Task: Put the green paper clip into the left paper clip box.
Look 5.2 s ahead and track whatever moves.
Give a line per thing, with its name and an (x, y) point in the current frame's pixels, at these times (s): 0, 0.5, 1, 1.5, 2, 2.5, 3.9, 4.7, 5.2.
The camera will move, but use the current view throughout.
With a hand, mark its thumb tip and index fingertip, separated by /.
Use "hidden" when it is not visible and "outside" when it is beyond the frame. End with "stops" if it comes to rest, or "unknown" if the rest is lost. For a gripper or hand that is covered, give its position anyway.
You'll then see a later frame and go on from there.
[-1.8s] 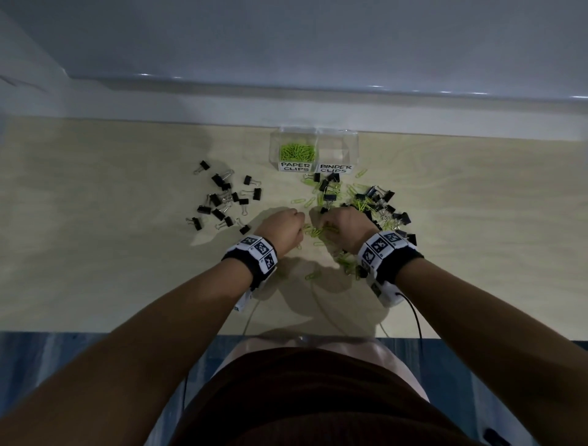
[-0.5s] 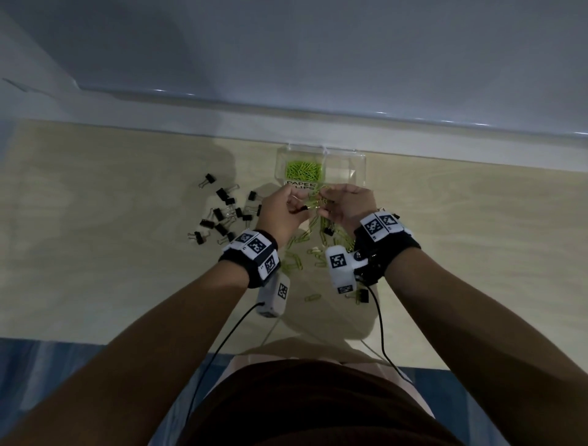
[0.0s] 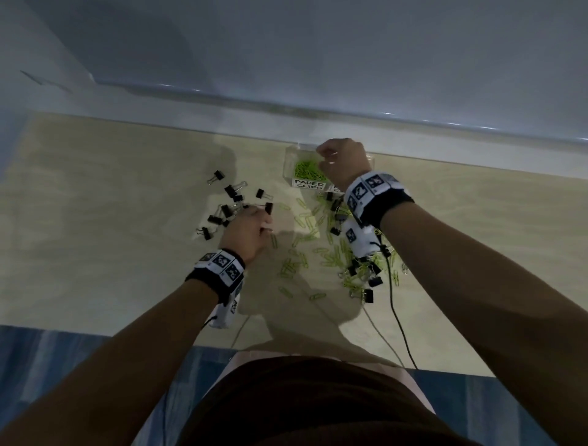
bunch of green paper clips: hidden hidden (299, 258) (307, 210) (316, 160) hidden hidden hidden hidden
left hand: (265, 230)/(268, 221) (287, 233)/(287, 225) (290, 261)/(291, 250) (302, 221)/(300, 221) (313, 159)/(311, 158) (319, 207)/(328, 199) (283, 215)/(288, 210) (329, 226)/(333, 214) (316, 221)/(319, 216)
right hand: (322, 163)/(316, 155) (321, 242)/(304, 221) (320, 265)/(307, 252) (328, 230)/(327, 227) (329, 161)/(321, 155) (340, 225)/(335, 216) (358, 213)/(343, 194) (347, 229)/(343, 220) (398, 223)/(390, 217)

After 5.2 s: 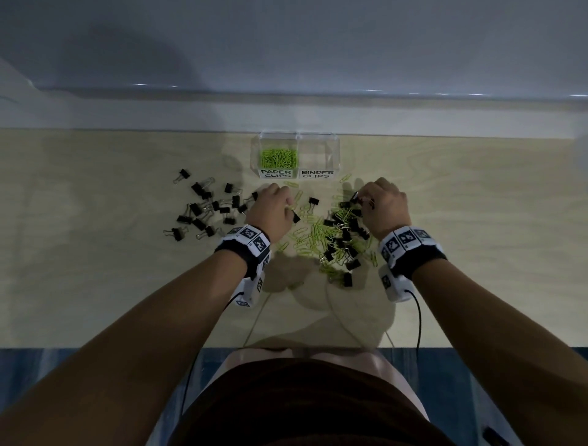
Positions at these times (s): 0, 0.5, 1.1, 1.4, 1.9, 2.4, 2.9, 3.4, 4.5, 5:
black binder clip: (295, 217) (288, 194) hidden hidden hidden hidden hidden hidden hidden hidden
bunch of green paper clips: hidden hidden hidden hidden (280, 232) (289, 240) (295, 236) (277, 153) hidden hidden
left hand: (286, 210)/(288, 204) (291, 196)/(288, 192) (273, 205)/(288, 184) (277, 221)/(290, 198) (253, 255)/(248, 226) (285, 249)/(277, 207) (282, 236)/(281, 233) (265, 163)/(266, 164) (267, 254)/(257, 221) (281, 243)/(277, 234)
right hand: (370, 202)/(361, 198) (310, 199)/(315, 199) (361, 190)/(360, 182) (338, 210)/(331, 197) (294, 228)/(289, 206) (301, 257)/(299, 222) (309, 233)/(304, 228) (286, 152)/(284, 149) (295, 251)/(287, 221) (305, 239)/(295, 233)

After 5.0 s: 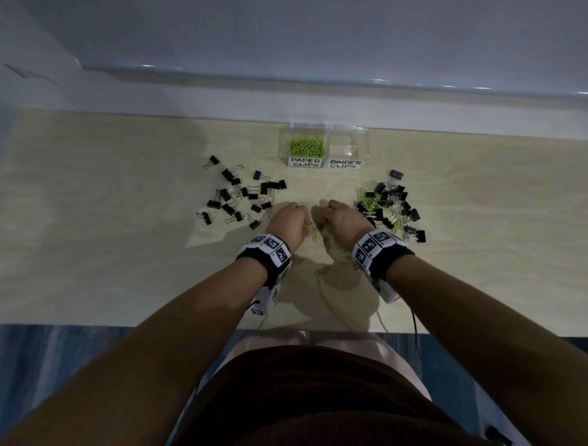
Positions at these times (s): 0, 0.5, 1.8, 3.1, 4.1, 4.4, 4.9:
black binder clip: hidden hidden hidden hidden (374, 262) (374, 268) (425, 246)
left hand: (308, 229)/(304, 221) (302, 227)/(306, 219) (295, 230)/(298, 227) (303, 228)/(310, 220) (357, 200)/(354, 202) (366, 254)/(363, 248) (354, 254)/(356, 246)
right hand: (332, 226)/(322, 220) (339, 233)/(325, 219) (338, 229)/(329, 227) (333, 191)/(332, 188) (370, 271)/(371, 260) (377, 273)/(369, 268) (422, 246)/(419, 242)

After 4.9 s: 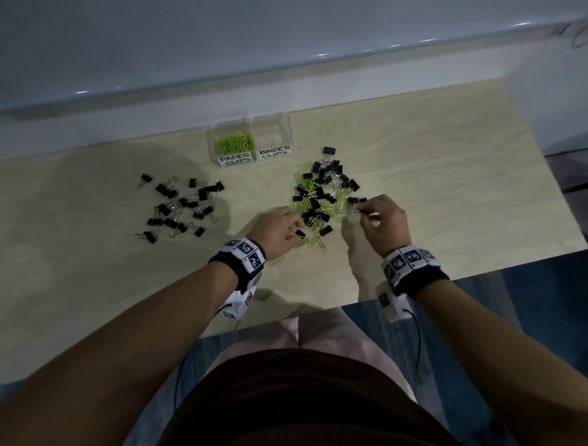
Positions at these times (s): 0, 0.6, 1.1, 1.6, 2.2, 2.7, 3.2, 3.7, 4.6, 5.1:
black binder clip: (300, 234) (298, 238) (244, 197) (231, 193) (231, 193) (231, 193) (231, 193) (231, 193) hidden hidden
black binder clip: (325, 230) (328, 228) (358, 215) hidden hidden hidden hidden hidden hidden hidden
black binder clip: hidden hidden (321, 217) (333, 220) (336, 226) (372, 193) (375, 193) hidden hidden hidden
left hand: (299, 237)/(301, 229) (296, 239)/(305, 231) (246, 201)/(249, 192) (316, 226)/(311, 214) (296, 221)/(300, 207) (244, 203)/(241, 193) (308, 215)/(306, 201) (285, 199)/(289, 198) (259, 201)/(257, 193) (313, 184)/(308, 172)
right hand: (362, 213)/(358, 210) (324, 235)/(327, 226) (349, 212)/(344, 204) (333, 225)/(334, 225) (336, 231)/(330, 224) (371, 195)/(374, 195) (314, 217)/(313, 207) (354, 193)/(347, 195) (322, 200)/(321, 198) (376, 183)/(372, 177)

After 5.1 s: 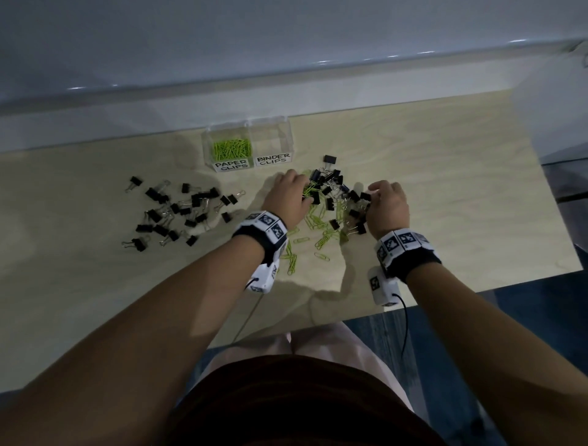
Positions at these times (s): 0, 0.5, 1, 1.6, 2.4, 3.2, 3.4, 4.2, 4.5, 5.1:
bunch of green paper clips: hidden hidden (275, 223) (286, 230) (224, 136) (219, 146) (228, 144) (236, 146) hidden hidden
black binder clip: (286, 209) (286, 209) (286, 209) (285, 220) hidden (230, 145) (238, 151) (249, 158) (252, 159) hidden
left hand: (312, 195)/(307, 182) (278, 187)/(273, 189) (273, 233)/(264, 205) (279, 225)/(278, 220) (221, 118)/(215, 121) (218, 133)/(216, 134) (221, 132)/(219, 134) (230, 133)/(228, 132) (250, 173)/(247, 161) (267, 225)/(264, 204)
right hand: (377, 197)/(373, 190) (313, 203)/(310, 193) (323, 236)/(322, 220) (303, 230)/(297, 218) (246, 123)/(238, 128) (240, 152)/(237, 144) (252, 151)/(250, 146) (260, 157)/(257, 154) (265, 160)/(259, 156) (351, 185)/(351, 184)

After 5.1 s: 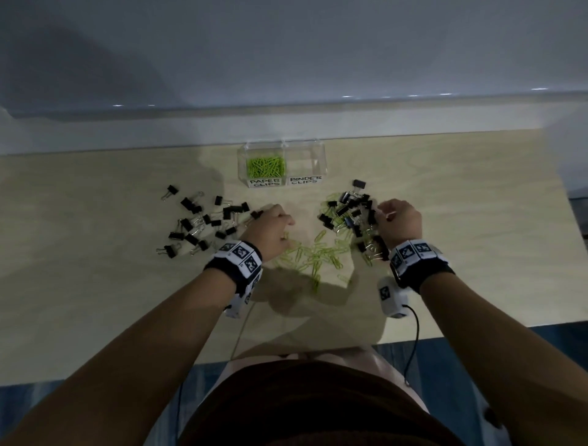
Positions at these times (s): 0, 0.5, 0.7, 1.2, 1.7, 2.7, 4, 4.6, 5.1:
bunch of green paper clips: (312, 255) (308, 263) (308, 257) (319, 228) (269, 163) hidden hidden hidden hidden
bunch of green paper clips: hidden hidden hidden hidden (311, 255) (311, 255) (292, 226) (274, 162) hidden
left hand: (294, 243)/(292, 222) (307, 280)/(302, 248) (304, 261)/(303, 249) (283, 215)/(284, 212) (253, 163)/(255, 151) (282, 266)/(279, 232) (285, 225)/(286, 223) (269, 153)/(266, 148) (337, 232)/(335, 215)
right hand: (380, 211)/(379, 210) (318, 286)/(312, 241) (318, 261)/(312, 247) (323, 232)/(319, 227) (280, 163)/(271, 153) (340, 277)/(341, 260) (324, 225)/(316, 226) (304, 164)/(299, 159) (355, 234)/(354, 225)

